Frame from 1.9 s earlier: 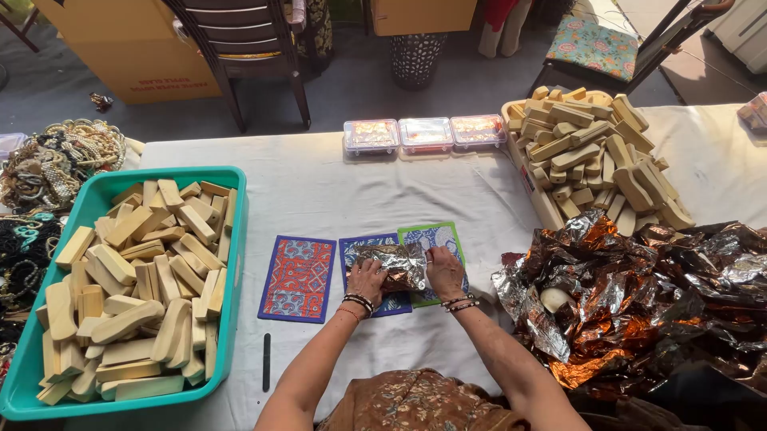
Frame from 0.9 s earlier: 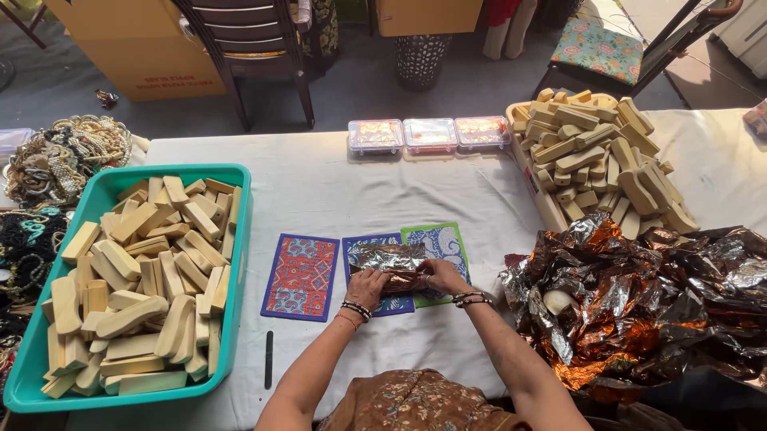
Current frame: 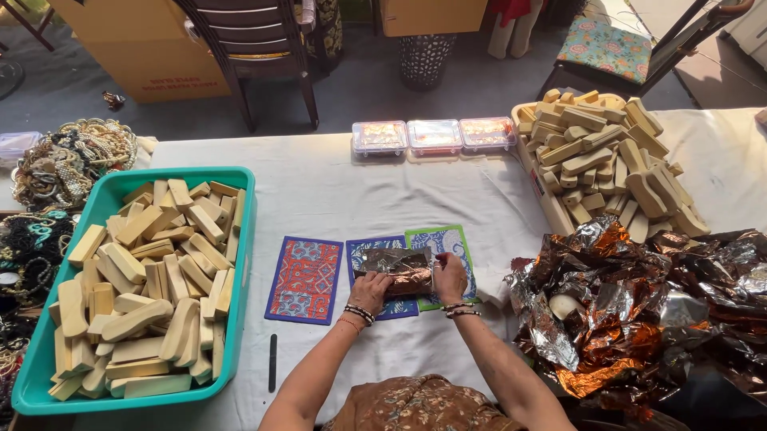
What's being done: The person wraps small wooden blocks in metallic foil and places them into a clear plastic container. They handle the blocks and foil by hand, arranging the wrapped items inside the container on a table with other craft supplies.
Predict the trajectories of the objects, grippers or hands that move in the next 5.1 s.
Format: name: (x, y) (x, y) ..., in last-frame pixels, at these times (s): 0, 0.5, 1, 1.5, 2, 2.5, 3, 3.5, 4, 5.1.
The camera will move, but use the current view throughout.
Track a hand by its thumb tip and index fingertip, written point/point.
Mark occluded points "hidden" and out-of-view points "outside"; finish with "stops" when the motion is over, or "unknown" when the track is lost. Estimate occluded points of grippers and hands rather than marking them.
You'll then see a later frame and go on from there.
copper and silver foil wrap: (398, 271) (393, 266) (392, 268) (397, 271) (400, 274) (393, 270) (393, 273) (391, 276) (395, 279) (393, 293)
left hand: (382, 289)/(391, 278) (382, 297)/(390, 275) (387, 299)/(385, 277) (378, 264)/(369, 247) (387, 275)/(384, 254) (383, 300)/(386, 278) (383, 294)/(383, 278) (383, 280)/(382, 272) (383, 276)/(389, 269) (385, 303)/(389, 282)
right hand: (431, 269)/(433, 265) (408, 294)/(397, 270) (405, 296)/(398, 273) (406, 296)/(398, 276) (407, 298)/(399, 277) (406, 298)/(399, 277) (404, 296)/(401, 280) (407, 282)/(403, 273) (408, 273)/(400, 266) (407, 294)/(399, 277)

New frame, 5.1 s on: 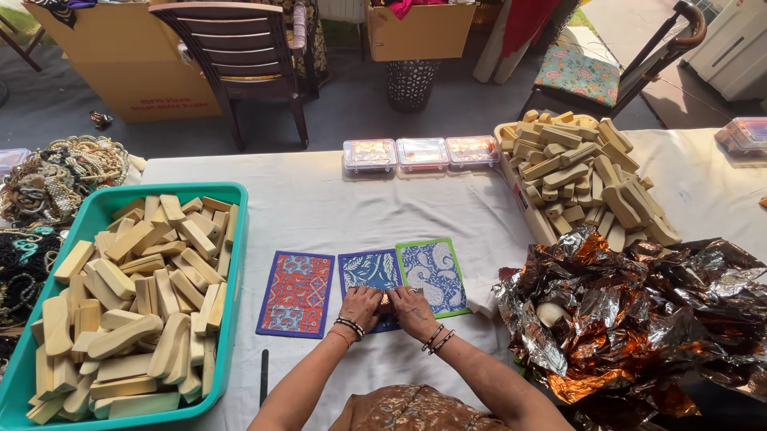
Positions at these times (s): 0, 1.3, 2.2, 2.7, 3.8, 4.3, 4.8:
copper and silver foil wrap: (385, 305) (382, 308) (385, 297) (384, 299) (380, 271) stops
left hand: (377, 316)/(380, 295) (372, 314)/(374, 300) (373, 293)/(378, 289) (370, 303)/(378, 287) (385, 253)/(382, 242) (341, 214)/(352, 209) (386, 259)/(385, 242)
right hand: (399, 306)/(391, 289) (393, 315)/(390, 299) (397, 295)/(390, 290) (398, 300)/(388, 283) (392, 286)/(387, 275) (393, 291)/(389, 277) (398, 288)/(385, 278)

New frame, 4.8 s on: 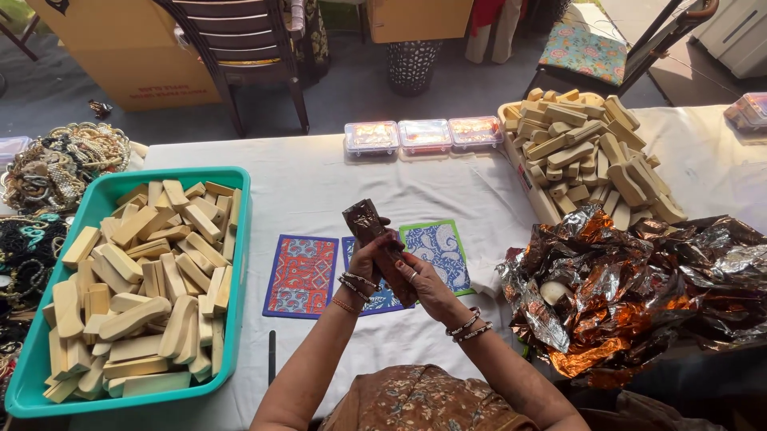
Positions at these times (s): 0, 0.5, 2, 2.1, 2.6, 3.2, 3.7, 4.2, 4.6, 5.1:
copper and silver foil wrap: (381, 251) (377, 263) (422, 223) (443, 211) (507, 213) (506, 216) stops
left hand: (387, 236)/(386, 220) (339, 199)/(333, 199) (387, 287)/(374, 269) (390, 310)/(374, 277) (392, 315)/(383, 274) (392, 314)/(384, 273) (384, 315)/(373, 279) (391, 309)/(379, 271) (395, 309)/(377, 279) (397, 308)/(379, 278)
right hand: (399, 264)/(386, 256) (397, 269)/(384, 259) (430, 243)/(439, 225) (449, 231)/(460, 216) (503, 228)/(517, 222) (503, 243)/(518, 233) (566, 151)/(608, 129) (632, 178)/(655, 159) (614, 184)/(636, 163) (611, 179)/(629, 159)

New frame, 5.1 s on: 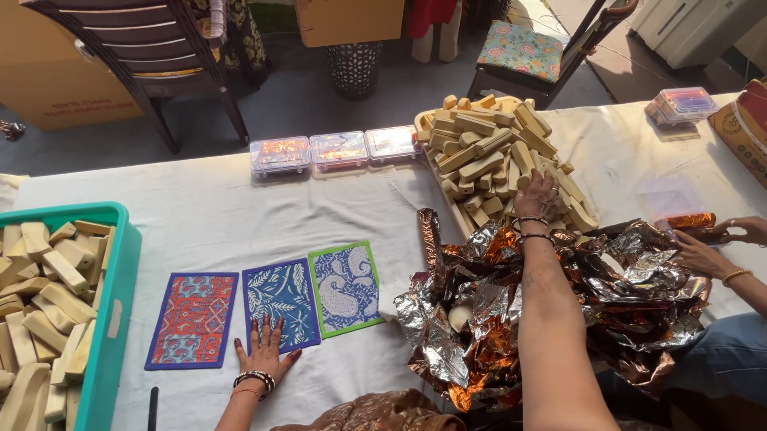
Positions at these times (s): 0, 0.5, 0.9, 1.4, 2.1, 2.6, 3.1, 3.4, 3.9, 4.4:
pale wooden block: hidden hidden hidden (524, 155) hidden hidden (341, 281) (287, 330) (284, 326) (285, 322)
small white cloth: (387, 308) (387, 308) (387, 308) (387, 308) (387, 308) (387, 308) (387, 308) (386, 313) (383, 323) (225, 325)
left hand: (300, 351)/(281, 317) (301, 349)/(282, 316) (301, 349)/(282, 317) (299, 350)/(281, 317) (300, 350)/(281, 316) (300, 353)/(280, 320) (301, 359)/(278, 320) (296, 366)/(266, 323) (281, 340)/(279, 317) (288, 309)/(304, 315)
right hand: (521, 192)/(535, 171) (505, 199)/(521, 181) (504, 191)/(519, 182) (546, 149)/(551, 164) (492, 204)/(495, 196) (489, 202)/(504, 197) (341, 268)/(348, 264) (336, 288)/(343, 271) (377, 325)/(381, 307) (244, 344)/(239, 334)

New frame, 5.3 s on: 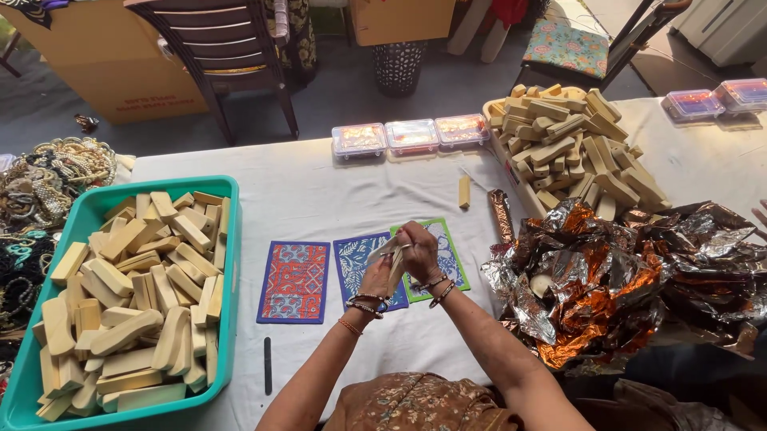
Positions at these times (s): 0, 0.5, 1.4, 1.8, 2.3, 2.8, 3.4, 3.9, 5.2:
small white cloth: (386, 250) (380, 251) (421, 232) (373, 260) (382, 264) (414, 241) (403, 230) (393, 246) (390, 259)
left hand: (395, 261)/(397, 256) (395, 259)/(399, 260) (394, 253)/(404, 264) (387, 258)/(396, 258) (381, 253)/(395, 256) (390, 251)/(394, 256) (388, 243)/(401, 245) (401, 256)/(407, 265) (398, 259)/(401, 259)
right hand: (402, 229)/(399, 232) (394, 243)/(395, 245) (420, 211)/(418, 224) (376, 269)/(370, 262) (398, 263)/(387, 256) (423, 214)/(410, 228) (415, 205)/(409, 215) (406, 223)/(401, 232) (396, 237)/(390, 240)

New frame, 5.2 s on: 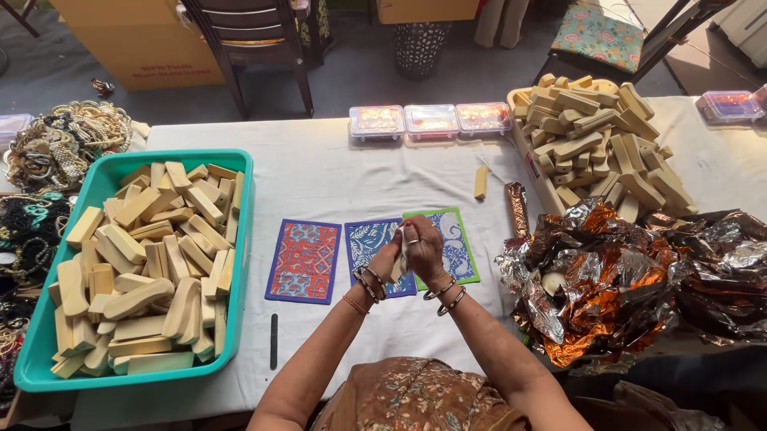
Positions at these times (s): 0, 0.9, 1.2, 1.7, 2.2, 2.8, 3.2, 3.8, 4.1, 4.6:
pale wooden block: (398, 266) (409, 265) (371, 265) (359, 273) stops
pale wooden block: hidden hidden (425, 249) (397, 285) (399, 275) (400, 262) (402, 253) (415, 268) (410, 268) (400, 267)
small white cloth: (403, 245) (419, 248) (419, 288) (415, 300) (395, 248) (401, 246) (424, 235) (423, 232) (392, 254) (414, 250)
left hand: (409, 247)/(411, 247) (413, 256)/(414, 266) (378, 270)/(367, 260) (392, 296)/(398, 271) (407, 253)/(406, 250) (406, 262)/(408, 255) (413, 258)/(409, 253) (415, 249)/(424, 251) (400, 247)/(407, 240) (401, 241)/(408, 241)
right hand: (410, 223)/(403, 226) (424, 225)/(425, 233) (416, 270)/(437, 260) (407, 293)/(395, 273) (387, 256)/(381, 241) (398, 244)/(391, 236) (439, 211)/(425, 218) (430, 204)/(424, 212) (397, 251)/(392, 237) (424, 235)/(415, 229)

